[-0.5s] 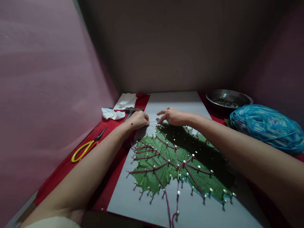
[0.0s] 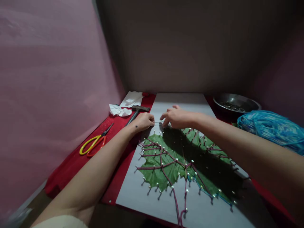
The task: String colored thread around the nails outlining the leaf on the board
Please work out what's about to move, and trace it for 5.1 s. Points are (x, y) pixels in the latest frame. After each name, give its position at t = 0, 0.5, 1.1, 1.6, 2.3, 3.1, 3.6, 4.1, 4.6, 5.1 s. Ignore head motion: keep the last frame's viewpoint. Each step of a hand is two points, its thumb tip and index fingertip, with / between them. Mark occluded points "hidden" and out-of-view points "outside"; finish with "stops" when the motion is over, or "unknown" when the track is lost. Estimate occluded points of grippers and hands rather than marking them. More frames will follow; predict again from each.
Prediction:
thin colored thread strand: (158, 123) (159, 123) (160, 123) (162, 123) (171, 121) (165, 120) (164, 120) (165, 119) (165, 119) (170, 120)
left hand: (153, 125)/(154, 126) (152, 124)/(155, 126) (151, 127)/(154, 130) (157, 127)/(159, 130) (157, 128)/(159, 131) (150, 124)/(150, 127) (156, 113)/(157, 116) (161, 123)/(161, 125) (159, 118)/(162, 119) (163, 119)/(164, 124)

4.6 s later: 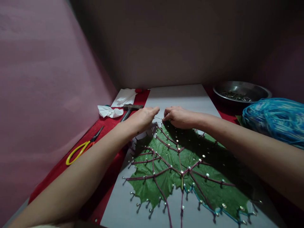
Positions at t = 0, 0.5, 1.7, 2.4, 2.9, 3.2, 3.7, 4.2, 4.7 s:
thin colored thread strand: (159, 118) (163, 118) (170, 118) (160, 118) (159, 118) (158, 117) (158, 118) (157, 119) (160, 119)
left hand: (151, 118)/(155, 119) (155, 119)/(157, 124) (165, 122)/(166, 122) (155, 121)/(151, 125) (152, 120)/(148, 126) (150, 121)/(149, 126) (150, 123)/(148, 127) (151, 125)/(150, 131) (156, 117)/(155, 124)
right hand: (172, 120)/(163, 125) (173, 119)/(164, 123) (170, 120)/(169, 125) (170, 120)/(162, 126) (172, 124)/(164, 129) (172, 127)/(169, 130) (172, 128)/(167, 133) (169, 127)/(162, 129) (166, 127)/(161, 129)

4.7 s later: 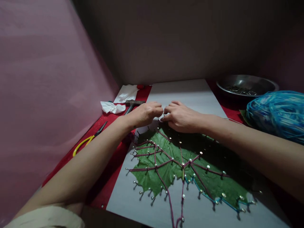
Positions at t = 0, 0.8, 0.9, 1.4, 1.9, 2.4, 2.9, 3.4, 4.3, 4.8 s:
thin colored thread strand: (162, 114) (163, 115) (163, 115) (160, 113) (159, 115) (158, 115) (181, 114) (190, 114) (164, 116) (161, 117)
left hand: (158, 112)/(157, 119) (160, 113)/(158, 119) (161, 112)/(159, 117) (151, 118)/(150, 122) (153, 122)/(150, 125) (152, 122)/(151, 126) (154, 123)/(151, 128) (158, 120)/(157, 126) (153, 125)/(153, 129) (151, 126)/(153, 129)
right hand: (168, 122)/(162, 124) (166, 122)/(165, 124) (167, 122)/(165, 124) (168, 122)/(163, 124) (168, 123)/(165, 125) (169, 121)/(164, 125) (219, 125)/(205, 124) (228, 120)/(213, 116) (181, 122)/(172, 124) (171, 124)/(167, 125)

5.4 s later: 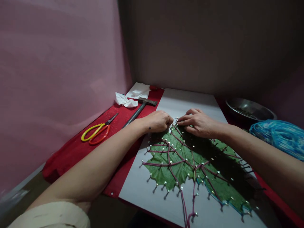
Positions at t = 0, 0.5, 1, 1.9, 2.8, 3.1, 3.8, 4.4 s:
thin colored thread strand: (175, 119) (176, 119) (174, 120) (171, 120) (171, 122) (175, 120) (196, 120) (211, 123)
right hand: (185, 127)/(177, 128) (187, 127)/(176, 126) (186, 128)/(177, 130) (175, 126)/(175, 126) (174, 126)/(174, 129) (184, 120)/(175, 119) (224, 147)/(215, 143) (251, 137)/(242, 132)

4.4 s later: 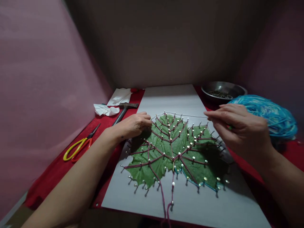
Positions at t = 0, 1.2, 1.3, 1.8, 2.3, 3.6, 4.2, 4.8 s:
thin colored thread strand: (180, 115) (184, 114) (185, 115) (186, 115) (182, 115) (151, 122) (150, 123) (149, 124)
left hand: (148, 125)/(144, 132) (148, 127)/(145, 131) (147, 128)/(146, 131) (151, 133)/(150, 136) (149, 123)/(148, 126) (145, 126)/(146, 126) stops
right hand: (212, 120)/(204, 117) (218, 116)/(207, 115) (218, 115)/(206, 115) (218, 115)/(206, 115) (212, 118)/(201, 118) (148, 144)/(152, 139) (149, 145)/(154, 140) (150, 145)/(154, 138)

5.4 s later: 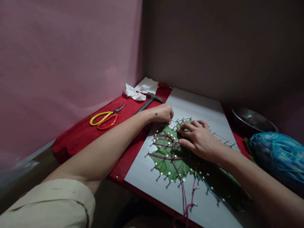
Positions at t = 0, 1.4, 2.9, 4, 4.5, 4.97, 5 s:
thin colored thread strand: (175, 121) (173, 120) (179, 120) (167, 119) hidden hidden hidden
left hand: (169, 122)/(170, 123) (167, 122)/(167, 123) (166, 123)/(167, 126) (163, 120)/(164, 120) unknown
right hand: (178, 140)/(178, 136) (176, 138)/(175, 133) (172, 142)/(172, 130) (165, 139)/(170, 129) (163, 137)/(167, 132) stops

